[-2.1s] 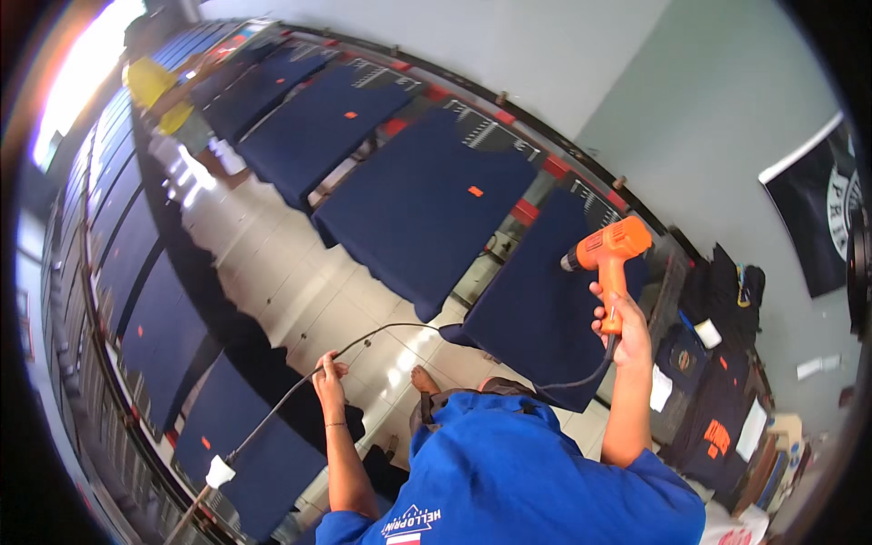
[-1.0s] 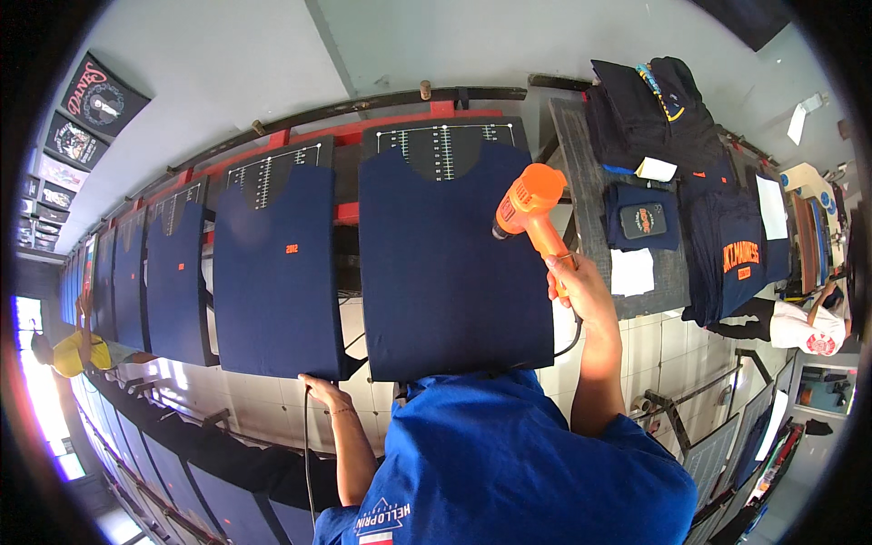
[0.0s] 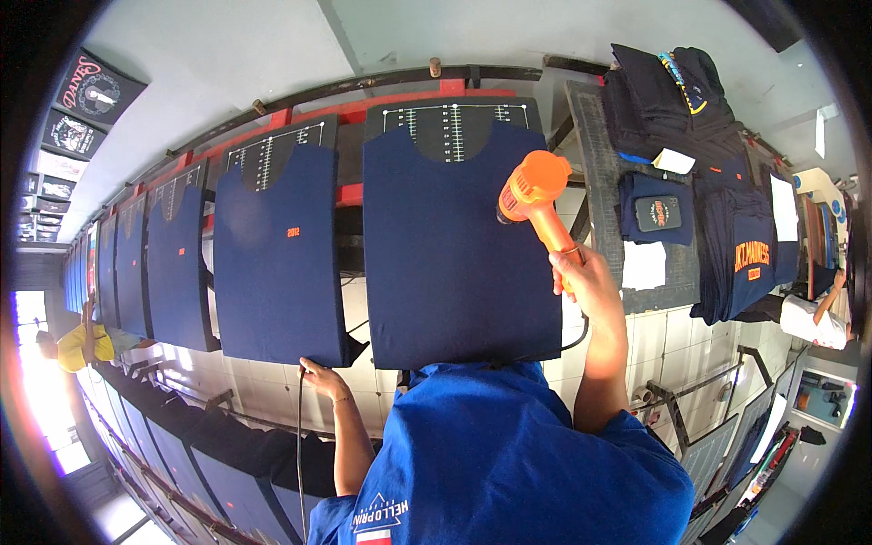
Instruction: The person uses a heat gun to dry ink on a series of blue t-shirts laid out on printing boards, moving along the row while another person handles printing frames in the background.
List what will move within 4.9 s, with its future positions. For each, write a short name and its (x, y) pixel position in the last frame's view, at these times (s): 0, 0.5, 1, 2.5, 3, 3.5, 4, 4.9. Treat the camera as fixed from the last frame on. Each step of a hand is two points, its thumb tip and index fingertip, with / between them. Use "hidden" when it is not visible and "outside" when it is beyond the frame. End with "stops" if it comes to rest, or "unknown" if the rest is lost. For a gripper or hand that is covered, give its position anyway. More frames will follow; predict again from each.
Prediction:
orange heat gun: (540, 202) (538, 201) (547, 201) (238, 223) (247, 224) (248, 224) (249, 226) (263, 225)
black power cord: (301, 375) (301, 374) (301, 374) (214, 406) (175, 377) (219, 401) (271, 402) (238, 408)
left hand: (301, 358)/(303, 364) (301, 358)/(300, 365) (302, 358)/(303, 364) (211, 401)/(214, 404) (173, 370)/(181, 371) (212, 401)/(215, 400) (264, 404)/(270, 401) (233, 402)/(242, 401)
right hand: (550, 254)/(552, 262) (548, 256)/(549, 260) (560, 252)/(559, 260) (240, 261)/(258, 268) (248, 265)/(264, 270) (247, 264)/(261, 271) (251, 266)/(265, 273) (264, 270)/(279, 279)

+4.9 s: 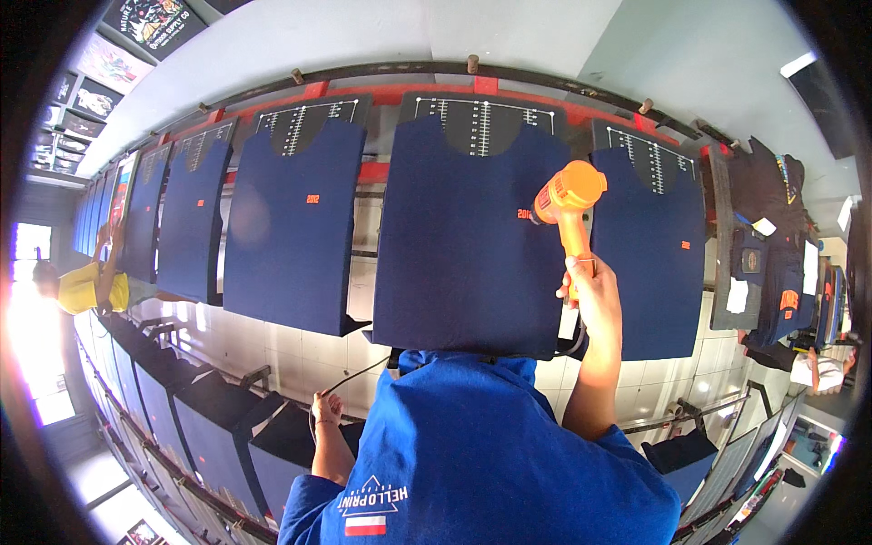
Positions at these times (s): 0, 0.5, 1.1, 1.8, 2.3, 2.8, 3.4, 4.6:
orange heat gun: (570, 206) (538, 201) (305, 225) (270, 188) (282, 182) (277, 181) (280, 186) (248, 192)
black power cord: (320, 396) (268, 382) (197, 359) (197, 309) (197, 306) (202, 312) (210, 308) (176, 318)
left hand: (315, 390)/(325, 388) (259, 378)/(267, 375) (187, 362)/(198, 360) (192, 297)/(202, 296) (199, 293)/(202, 298) (204, 298)/(206, 304) (216, 297)/(215, 297) (176, 308)/(179, 312)
right hand: (571, 254)/(568, 266) (545, 252)/(541, 261) (306, 279)/(314, 289) (267, 225)/(278, 234) (276, 223)/(288, 231) (271, 221)/(285, 228) (275, 227)/(287, 233) (242, 229)/(254, 237)

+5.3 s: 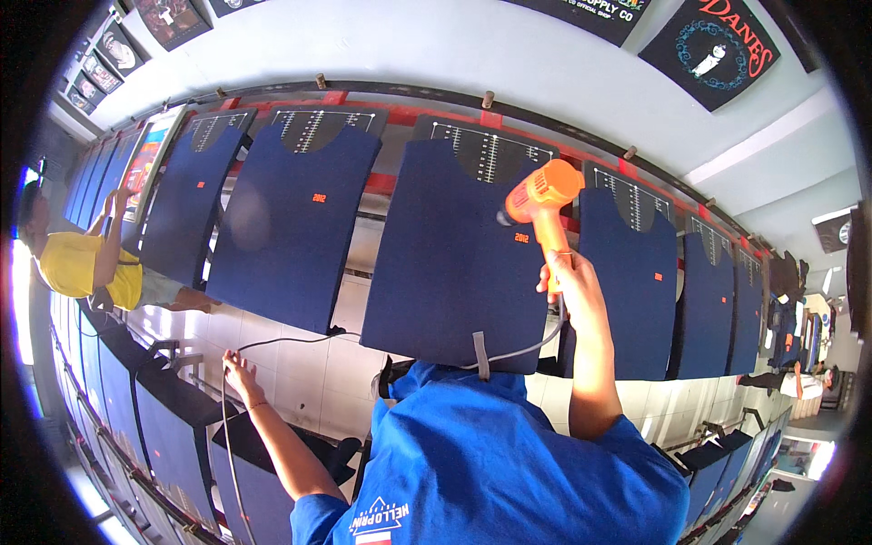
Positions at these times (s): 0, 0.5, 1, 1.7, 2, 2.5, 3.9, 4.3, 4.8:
orange heat gun: (545, 207) (558, 219) (553, 219) (550, 219) (552, 222) (563, 228) (253, 165) (288, 166) (296, 166)
black power cord: (230, 356) (267, 396) (326, 426) (312, 418) (318, 423) (306, 423) (202, 411) (242, 426) (225, 415)
left hand: (223, 355)/(228, 349) (255, 398)/(258, 391) (312, 431)/(314, 428) (300, 418)/(304, 415) (304, 423)/(309, 420) (294, 421)/(303, 419) (193, 409)/(200, 407) (236, 424)/(243, 422) (214, 415)/(223, 413)
right hand: (552, 252)/(546, 260) (565, 259)/(558, 269) (559, 259)/(552, 270) (554, 262)/(550, 271) (555, 266)/(551, 274) (564, 268)/(560, 279) (257, 196)/(268, 209) (284, 200)/(295, 212) (289, 202)/(302, 213)

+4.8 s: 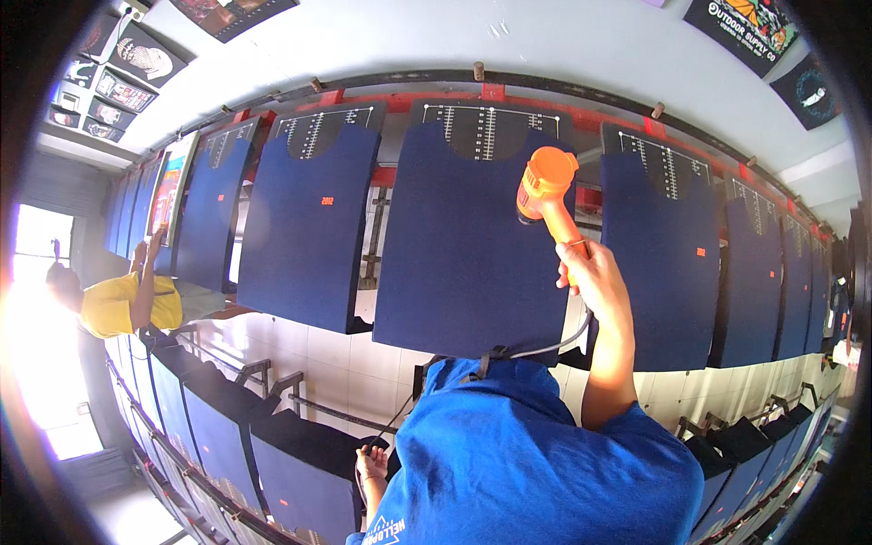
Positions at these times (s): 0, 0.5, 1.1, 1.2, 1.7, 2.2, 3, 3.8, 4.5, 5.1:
orange heat gun: (549, 193) (552, 198) (551, 198) (553, 198) (562, 204) (535, 189) (275, 206) (283, 174) (286, 179) (288, 181)
black power cord: (368, 447) (384, 452) (390, 453) (390, 453) (392, 453) (352, 452) (258, 430) stops
left hand: (355, 449)/(365, 445) (367, 451)/(377, 448) (374, 454)/(384, 450) (374, 454)/(385, 450) (379, 453)/(389, 449) (345, 448)/(354, 446) (252, 431)/(260, 432) (256, 426)/(268, 437) stops
right hand: (560, 244)/(559, 251) (559, 248)/(559, 253) (561, 251)/(560, 257) (562, 252)/(562, 256) (572, 254)/(568, 258) (557, 231)/(555, 243) (286, 232)/(297, 239) (287, 203)/(304, 213) (291, 208)/(306, 217) (293, 212)/(307, 220)

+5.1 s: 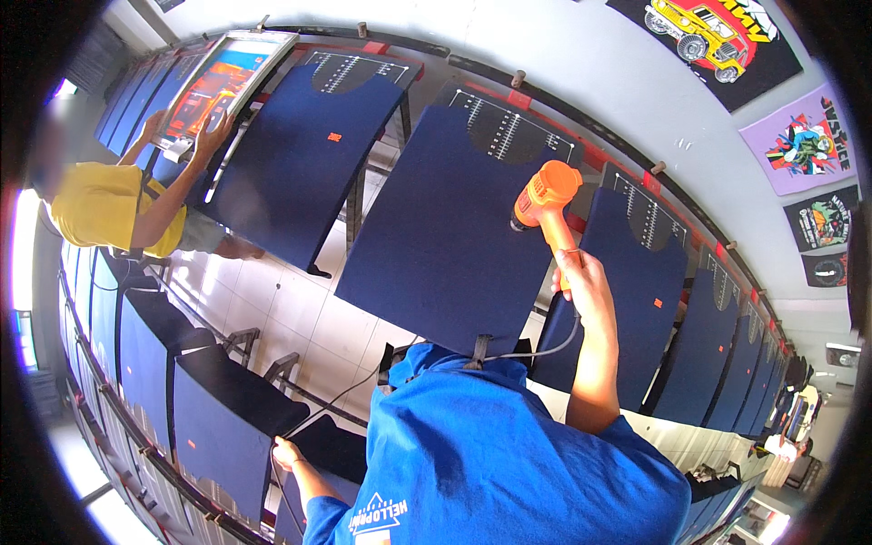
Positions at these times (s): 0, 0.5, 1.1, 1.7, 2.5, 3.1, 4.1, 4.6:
orange heat gun: (549, 206) (557, 207) (560, 212) (470, 180) (260, 139) (299, 102) (314, 100) (311, 102)
black power cord: (282, 437) (281, 440) (285, 433) (279, 429) (180, 359) (185, 364) (182, 377) (180, 377)
left hand: (276, 436)/(283, 446) (275, 436)/(283, 447) (285, 428)/(290, 435) (275, 426)/(280, 421) (180, 361)/(176, 354) (182, 360)/(187, 369) (173, 370)/(188, 380) (171, 369)/(186, 381)
right hand: (559, 251)/(555, 261) (564, 255)/(559, 262) (573, 254)/(566, 265) (492, 238)/(481, 228) (266, 174)/(281, 172) (300, 128)/(310, 141) (302, 136)/(312, 148) (303, 136)/(312, 148)

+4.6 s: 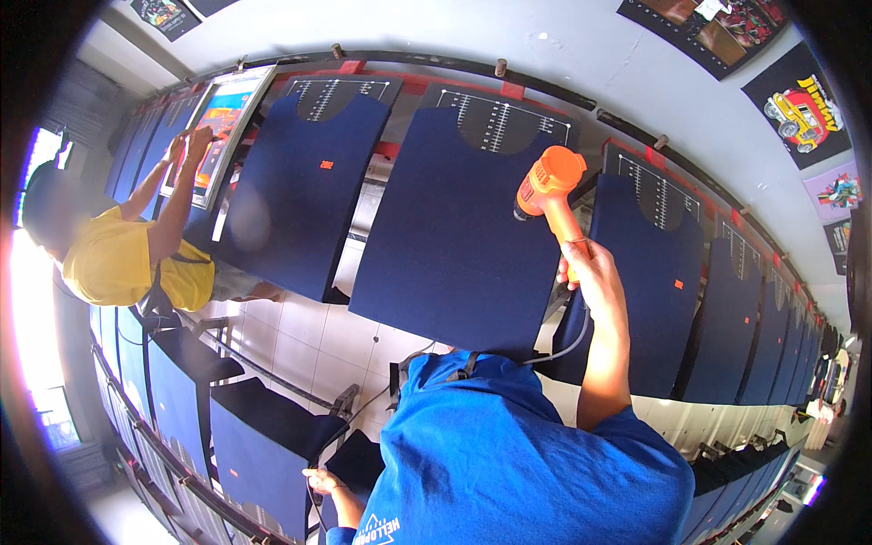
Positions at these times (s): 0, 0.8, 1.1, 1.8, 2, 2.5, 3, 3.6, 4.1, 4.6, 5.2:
orange heat gun: (552, 192) (563, 198) (564, 199) (544, 191) (539, 181) (408, 226) (314, 201) (291, 134) stops
black power cord: (311, 471) (311, 470) (311, 468) (314, 465) (314, 465) (317, 464) (288, 471) (206, 421) (219, 400) stops
left hand: (301, 467)/(316, 471) (300, 468)/(317, 471) (301, 466)/(317, 469) (308, 464)/(325, 467) (309, 463)/(326, 465) (312, 466)/(329, 463) (279, 471)/(298, 467) (198, 420)/(212, 414) (215, 396)/(225, 400) stops
right hand: (565, 242)/(561, 250) (575, 248)/(570, 255) (572, 251)/(569, 258) (566, 235)/(561, 245) (559, 234)/(552, 237) (426, 288)/(428, 275) (333, 250)/(340, 245) (300, 156)/(313, 167) (296, 155)/(309, 165) (297, 163)/(309, 171) (296, 163)/(307, 171)

